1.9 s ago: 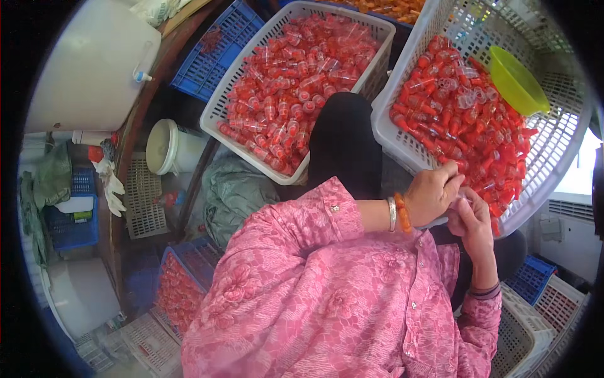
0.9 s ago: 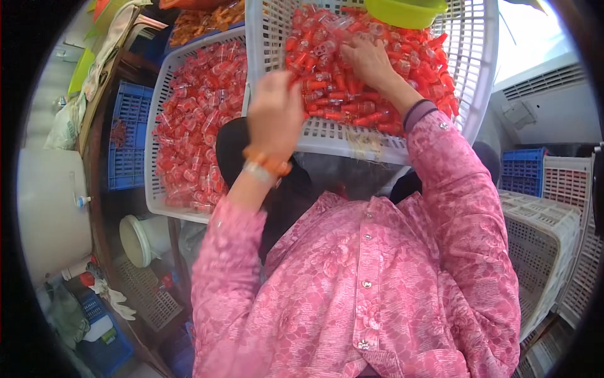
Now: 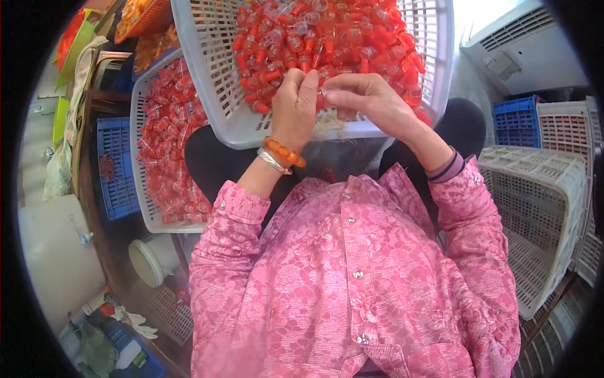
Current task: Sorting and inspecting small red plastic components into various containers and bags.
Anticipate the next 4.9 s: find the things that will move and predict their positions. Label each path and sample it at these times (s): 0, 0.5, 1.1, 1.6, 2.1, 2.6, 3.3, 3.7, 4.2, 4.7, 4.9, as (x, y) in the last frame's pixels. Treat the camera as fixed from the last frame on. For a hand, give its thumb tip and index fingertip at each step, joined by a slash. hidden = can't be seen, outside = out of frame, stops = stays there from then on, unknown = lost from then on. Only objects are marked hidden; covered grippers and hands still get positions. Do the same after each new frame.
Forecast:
small red-tipped bottle: (313, 96) (296, 138) hidden hidden hidden hidden hidden hidden hidden hidden hidden
clear plastic cap: (326, 96) (310, 133) hidden hidden hidden hidden hidden hidden hidden hidden hidden
small red-tipped bottle: hidden hidden hidden (298, 62) (307, 104) (314, 121) (303, 128) (157, 131) hidden hidden hidden
clear plastic cap: hidden hidden hidden (362, 50) (320, 100) (324, 120) (310, 128) (164, 124) hidden hidden hidden
small red-tipped bottle: hidden hidden hidden hidden hidden hidden hidden hidden hidden (304, 75) (301, 89)
clear plastic cap: hidden hidden hidden hidden hidden hidden hidden hidden (358, 36) (328, 70) (325, 81)
left hand: (313, 75)/(312, 82) (291, 134)/(288, 131) (269, 73)/(268, 64) (296, 63)/(296, 55) (303, 82)/(302, 95) (315, 101)/(308, 109) (293, 108)/(296, 110) (157, 134)/(153, 131) (302, 40)/(292, 36) (302, 64)/(311, 69) (283, 71)/(299, 80)
right hand: (332, 94)/(324, 89) (310, 103)/(311, 131) (305, 29)/(298, 15) (376, 49)/(366, 38) (325, 93)/(317, 92) (321, 118)/(321, 127) (305, 114)/(311, 131) (309, 28)/(305, 18) (371, 28)/(360, 25) (339, 62)/(331, 52) (330, 82)/(320, 71)

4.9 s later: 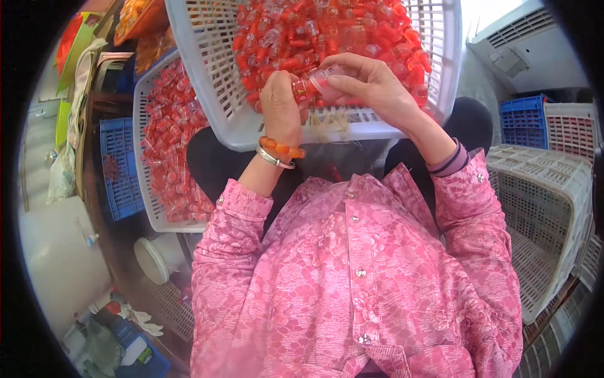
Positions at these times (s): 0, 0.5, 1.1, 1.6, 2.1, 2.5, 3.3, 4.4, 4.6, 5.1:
small red-tipped bottle: (303, 89) (309, 99) (164, 140) hidden hidden hidden hidden hidden hidden hidden
clear plastic cap: (327, 81) (325, 97) (163, 127) hidden hidden hidden hidden hidden hidden hidden
small red-tipped bottle: hidden hidden hidden hidden (289, 79) (293, 87) (324, 131) hidden hidden hidden
clear plastic cap: hidden hidden hidden hidden hidden (319, 35) (331, 132) hidden hidden hidden
left hand: (284, 71)/(300, 79) (292, 84)/(308, 94) (170, 149)/(167, 144) (316, 74)/(306, 62) (283, 85)/(282, 83) (276, 83)/(287, 84) (314, 119)/(315, 126) (291, 69)/(287, 63) (306, 59)/(305, 49) (284, 82)/(289, 81)
right hand: (332, 82)/(322, 70) (325, 102)/(319, 93) (329, 44)/(324, 26) (329, 49)/(329, 38) (315, 2)/outside (314, 40)/(316, 29) (326, 130)/(323, 131) (354, 53)/(342, 41) (359, 60)/(349, 47) (349, 54)/(329, 36)

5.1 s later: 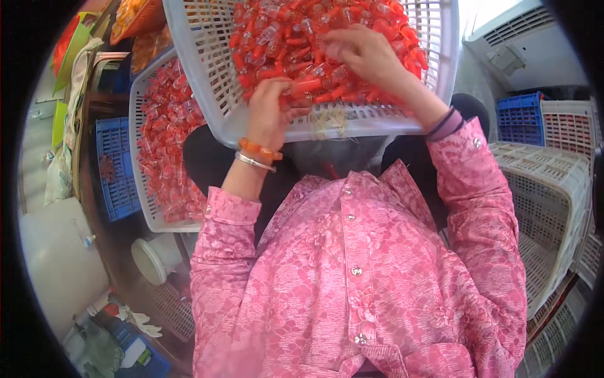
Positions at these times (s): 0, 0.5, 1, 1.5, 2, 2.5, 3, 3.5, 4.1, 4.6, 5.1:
small red-tipped bottle: (295, 90) (301, 97) (305, 109) (305, 119) (327, 137) (288, 130) hidden hidden hidden hidden hidden
clear plastic cap: (332, 49) (320, 82) (322, 101) (325, 119) (312, 123) (298, 128) hidden hidden hidden hidden hidden
small red-tipped bottle: hidden hidden hidden hidden hidden hidden hidden (260, 64) (289, 107) (296, 121) (268, 133)
clear plastic cap: hidden hidden hidden hidden hidden hidden hidden (316, 48) (299, 106) (306, 121) (281, 128)
left hand: (280, 79)/(285, 79) (284, 88)/(299, 87) (291, 98)/(307, 108) (315, 112)/(312, 114) (331, 122)/(321, 124) (274, 125)/(278, 122) (240, 101)/(235, 90) (268, 73)/(265, 65) (279, 87)/(283, 90) (282, 106)/(285, 111) (250, 119)/(262, 128)
right hand: (345, 52)/(325, 33) (334, 81)/(324, 63) (320, 96)/(317, 96) (319, 94)/(325, 122) (333, 102)/(330, 133) (284, 116)/(292, 134) (277, 35)/(278, 28) (326, 40)/(317, 44) (299, 111)/(290, 100) (304, 110)/(301, 128) (273, 130)/(284, 131)

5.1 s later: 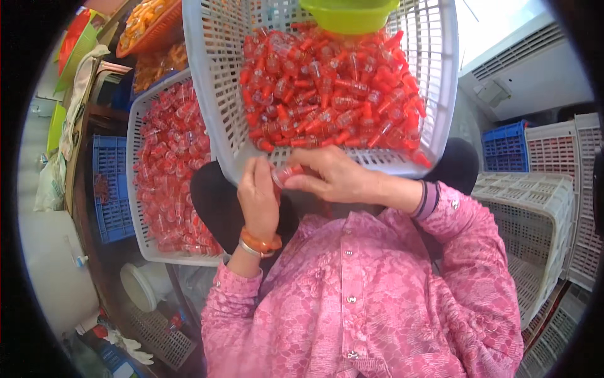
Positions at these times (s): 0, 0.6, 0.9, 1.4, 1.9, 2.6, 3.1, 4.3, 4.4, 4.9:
small red-tipped bottle: (281, 177) (266, 162) (158, 183) hidden hidden hidden hidden hidden hidden hidden
clear plastic cap: (293, 173) (275, 159) (164, 176) hidden hidden hidden hidden hidden hidden hidden
small red-tipped bottle: hidden hidden hidden hidden hidden (327, 160) (333, 172) hidden hidden hidden
clear plastic cap: hidden hidden hidden (331, 92) (362, 108) (338, 161) (342, 172) hidden hidden hidden
left hand: (263, 161)/(273, 170) (245, 158)/(253, 161) (157, 187)/(156, 180) (314, 106)/(303, 91) (298, 83)/(290, 75) (319, 138)/(319, 139) (331, 171)/(330, 161) (292, 231)/(294, 224) (322, 219)/(326, 214) (302, 211)/(305, 210)
right hand: (290, 176)/(297, 176) (271, 162)/(277, 181) (285, 51)/(287, 38) (329, 93)/(330, 79) (371, 99)/(362, 92) (342, 153)/(334, 155) (339, 180)/(334, 172) (525, 208)/(524, 123) (530, 210)/(532, 128) (502, 176)/(514, 101)

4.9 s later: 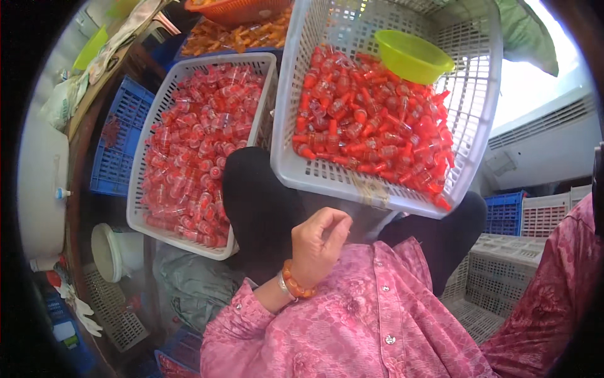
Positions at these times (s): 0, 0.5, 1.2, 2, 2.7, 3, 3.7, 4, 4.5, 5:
small red bottle with clear cap: hidden hidden hidden (213, 113) (226, 94) (305, 154) (277, 180) (182, 137) hidden hidden
clear plastic cap: hidden hidden hidden hidden (228, 131) (300, 192) (304, 195) (354, 176) stops
left hand: (343, 219)/(345, 220) (250, 186)/(259, 185) (218, 121)/(213, 114) (222, 115)/(217, 110) (209, 120)/(218, 104) (288, 181)/(297, 159) (280, 190)/(286, 182) (191, 140)/(184, 139) (222, 97)/(220, 92) (197, 92)/(197, 92)
right hand: (527, 203)/(538, 157) (520, 189)/(533, 140) (360, 196)/(361, 175) (359, 198)/(363, 179) (317, 161)/(317, 130) (306, 157)/(305, 128) (314, 207)/(306, 171) (354, 182)/(354, 156) (354, 185)/(358, 160) (353, 186)/(358, 160)

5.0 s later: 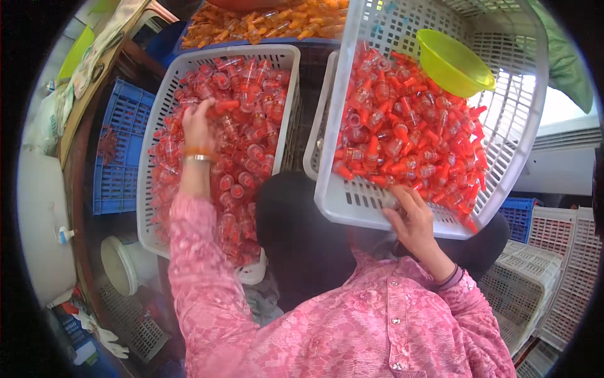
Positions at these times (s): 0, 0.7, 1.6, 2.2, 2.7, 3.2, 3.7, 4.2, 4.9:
clear plastic cap: (391, 201) (409, 244) (395, 252) (264, 234) hidden hidden hidden hidden hidden
small red-tipped bottle: (217, 108) (381, 240) (381, 248) (254, 246) hidden hidden hidden hidden hidden
green fabric sheet: hidden hidden hidden hidden hidden hidden (551, 45) (561, 88) (545, 144)
left hand: (207, 98)/(207, 96) (363, 223)/(368, 233) (388, 233)/(384, 239) (250, 252)/(244, 239) (283, 216)/(264, 204) (409, 197)/(405, 183) (406, 196)/(399, 189) (401, 192)/(394, 187) (411, 191)/(401, 187)
right hand: (390, 211)/(398, 185) (400, 255)/(407, 226) (406, 251)/(395, 245) (401, 221)/(382, 217) (485, 183)/(475, 173) (546, 132)/(547, 129) unknown

